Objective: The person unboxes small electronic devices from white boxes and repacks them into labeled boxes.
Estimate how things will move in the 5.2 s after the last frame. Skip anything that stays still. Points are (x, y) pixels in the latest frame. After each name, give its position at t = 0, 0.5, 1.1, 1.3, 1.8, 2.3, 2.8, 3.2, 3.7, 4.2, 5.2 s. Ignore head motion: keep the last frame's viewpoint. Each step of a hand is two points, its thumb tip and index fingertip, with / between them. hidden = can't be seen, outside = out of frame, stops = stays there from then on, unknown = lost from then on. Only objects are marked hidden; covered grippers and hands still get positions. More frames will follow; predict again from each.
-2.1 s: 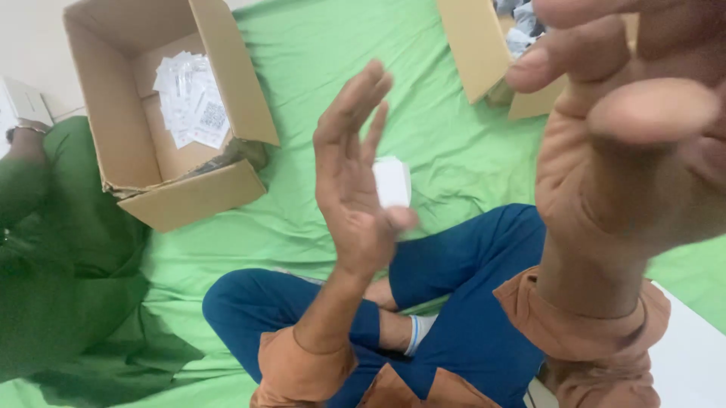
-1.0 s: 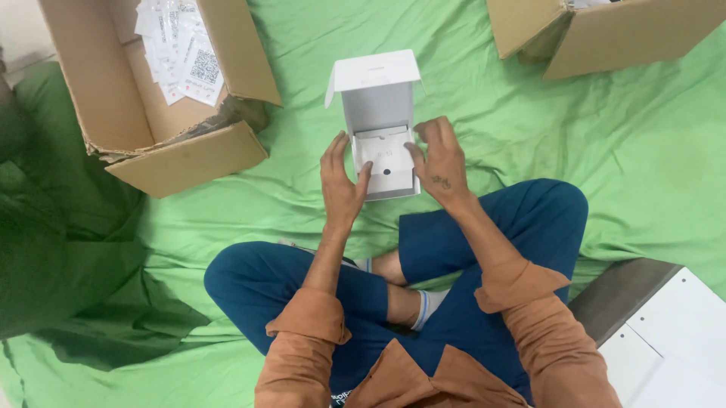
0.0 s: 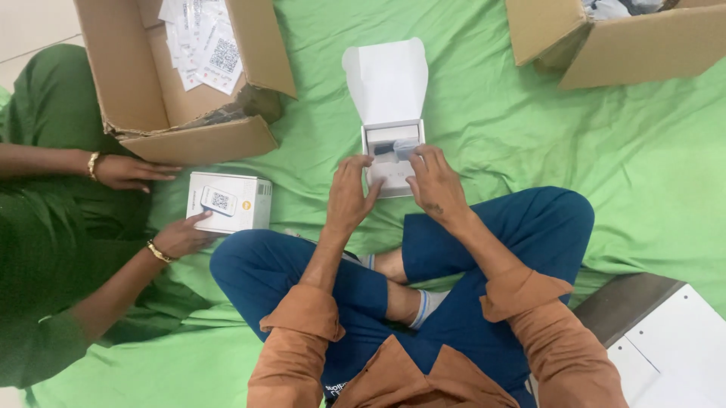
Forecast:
white folded cardboard insert: (392, 173) (394, 185) (409, 179) (458, 169) (595, 172) (478, 132) (469, 135) (473, 135) (399, 159) (401, 164) (397, 164)
black cable in translucent wrap: (397, 147) (397, 147) (397, 147) (397, 147) (397, 147) (397, 147) (402, 151) (382, 149) (342, 163) (352, 165) (337, 178)
left hand: (380, 183)/(370, 159) (376, 191)/(369, 153) (390, 202)/(367, 142) (439, 193)/(426, 131) (574, 160)/(563, 114) (395, 152)/(384, 135) (415, 169)/(395, 151) (394, 167)/(375, 151) (362, 172)/(350, 168) (371, 172)/(353, 160) (358, 180)/(348, 176)
right hand: (411, 183)/(411, 154) (414, 185)/(417, 174) (440, 197)/(468, 134) (487, 195)/(526, 139) (627, 198)/(650, 172) (500, 149)/(517, 121) (494, 143)/(497, 128) (508, 148)/(504, 124) (422, 161)/(437, 140) (425, 164)/(434, 152) (413, 190)/(396, 140)

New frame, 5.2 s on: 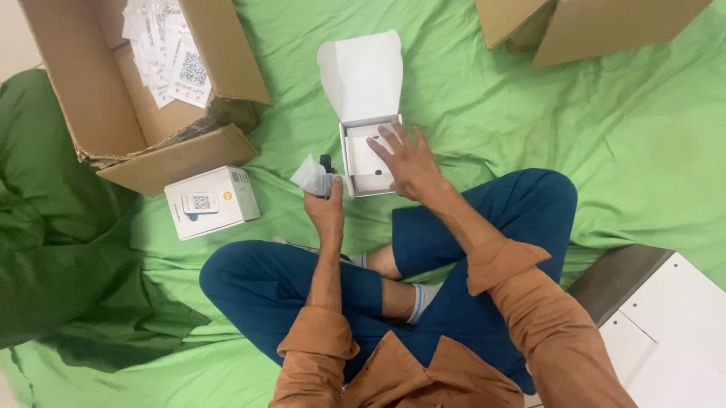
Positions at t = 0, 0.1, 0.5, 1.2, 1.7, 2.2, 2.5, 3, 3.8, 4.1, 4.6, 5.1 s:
white folded cardboard insert: (373, 158) (368, 158) (363, 172) (371, 171) (371, 168) (368, 153) (367, 148) (363, 141) (377, 151) (377, 154) (372, 150) (374, 148)
black cable in translucent wrap: (315, 177) (318, 176) (326, 194) (339, 192) (346, 185) (346, 180) (347, 183) (363, 188) (357, 190) (355, 189) stops
left hand: (336, 177)/(326, 174) (341, 179)/(327, 176) (350, 191)/(330, 178) (360, 191)/(343, 174) (362, 187)/(343, 167) (359, 186)/(339, 166) (360, 191)/(340, 170) (367, 205)/(350, 176) (365, 198)/(350, 184) (362, 199)/(348, 186) (363, 201)/(348, 187) (360, 195)/(345, 183)
right hand: (392, 182)/(369, 133) (392, 172)/(369, 136) (387, 188)/(367, 146) (394, 193)/(376, 147) (389, 191)/(371, 147) (372, 162)/(351, 142) (378, 158)/(352, 134) (386, 156)/(343, 118) (390, 188)/(351, 135) (386, 173)/(349, 137) (381, 151)/(349, 122) (397, 156)/(396, 141)

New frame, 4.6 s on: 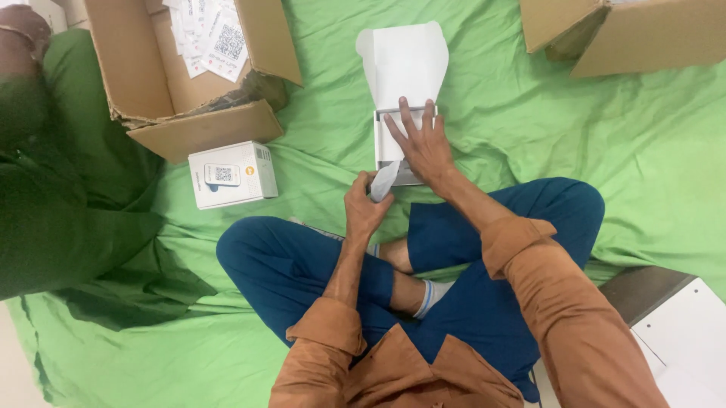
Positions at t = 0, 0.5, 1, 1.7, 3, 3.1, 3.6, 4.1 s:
white product box with hinged lid: (406, 108) (406, 108) (406, 108) (406, 108) (413, 138) (415, 144) (418, 153) (420, 154)
white folded cardboard insert: (405, 144) (408, 142) (408, 142) (408, 142) (413, 168) (411, 176) hidden hidden
black cable in translucent wrap: (385, 180) (381, 176) (473, 153) (663, 1) hidden hidden hidden hidden
left hand: (390, 193)/(377, 177) (388, 187)/(375, 173) (471, 178)/(461, 148) (627, 48)/(645, 1) (382, 148)/(383, 124) (379, 157)/(384, 137) (380, 167)/(387, 145) (382, 171)/(387, 144)
right hand: (413, 145)/(387, 112) (432, 152)/(433, 137) (452, 160)/(480, 118) outside/(645, 12) (453, 159)/(444, 101) (451, 162)/(444, 106) (453, 168)/(450, 115) (451, 172)/(450, 119)

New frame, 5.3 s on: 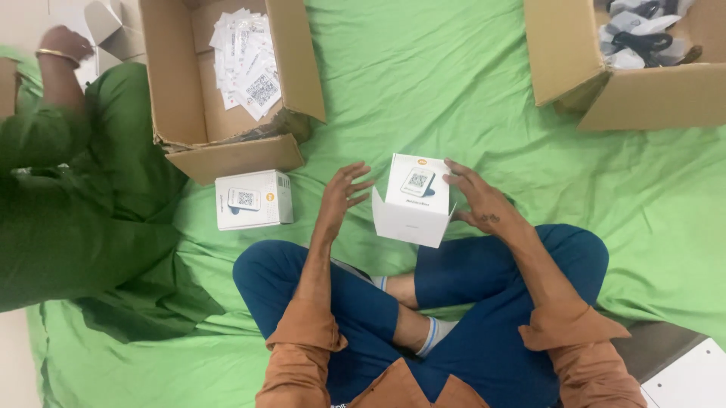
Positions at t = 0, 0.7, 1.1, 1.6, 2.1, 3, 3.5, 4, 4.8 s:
white product box with hinged lid: (416, 198) (420, 191) (427, 178) (415, 158) (414, 159) (417, 157) (417, 164) (432, 167) (686, 218)
left hand: (357, 183)/(367, 169) (392, 203)/(384, 186) (396, 215)/(388, 176) (381, 169)/(379, 147) (381, 163)/(378, 149) (390, 157)/(382, 144) (390, 151)/(382, 139) (411, 183)/(392, 158) (427, 228)/(442, 200)
right hand: (454, 218)/(445, 177) (428, 234)/(451, 181) (450, 207)/(468, 171) (443, 172)/(454, 133) (433, 171)/(449, 137) (436, 187)/(445, 139) (433, 193)/(450, 142) (468, 188)/(476, 162) (713, 244)/(702, 237)

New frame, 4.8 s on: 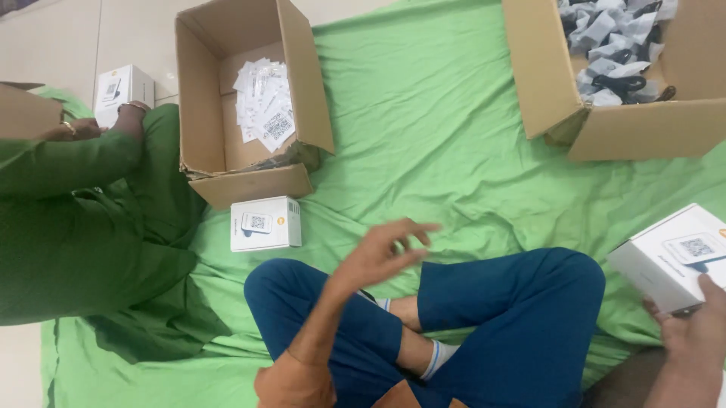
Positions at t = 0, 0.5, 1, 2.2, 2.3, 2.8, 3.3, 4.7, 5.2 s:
white product box with hinged lid: (265, 223) (268, 216) (268, 220) (398, 214) (394, 216) (392, 211) (387, 212) (387, 185) (361, 189)
left hand: (424, 250)/(438, 225) (285, 234)/(236, 208) (280, 232)/(227, 224) (377, 246)/(382, 240) (377, 247)/(378, 238) (398, 262)/(396, 245) (401, 257)/(388, 238) (392, 254)/(370, 225) outside

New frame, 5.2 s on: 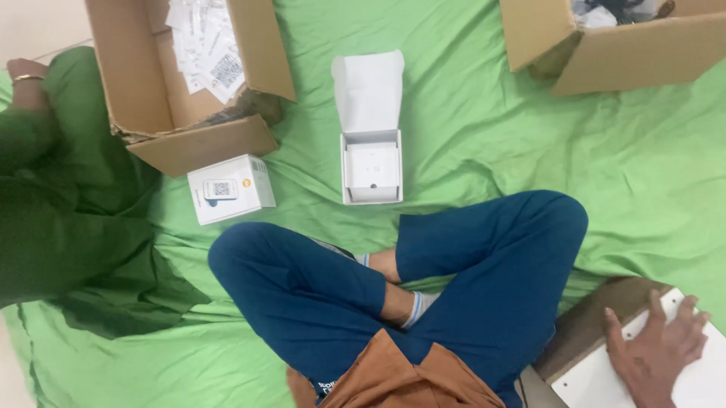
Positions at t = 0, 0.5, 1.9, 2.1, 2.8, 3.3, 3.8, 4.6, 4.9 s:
white folded cardboard insert: (372, 168) (372, 168) (372, 168) (372, 168) (372, 168) (333, 163) (343, 190) (349, 196) (350, 194)
right hand: (603, 309)/(653, 293) (595, 332)/(639, 305) (627, 338)/(649, 321) (631, 335)/(656, 318) (602, 281)/(636, 259) (335, 184)/(323, 141) (343, 186)/(341, 175) (353, 180)/(357, 158) (341, 176)/(349, 158)

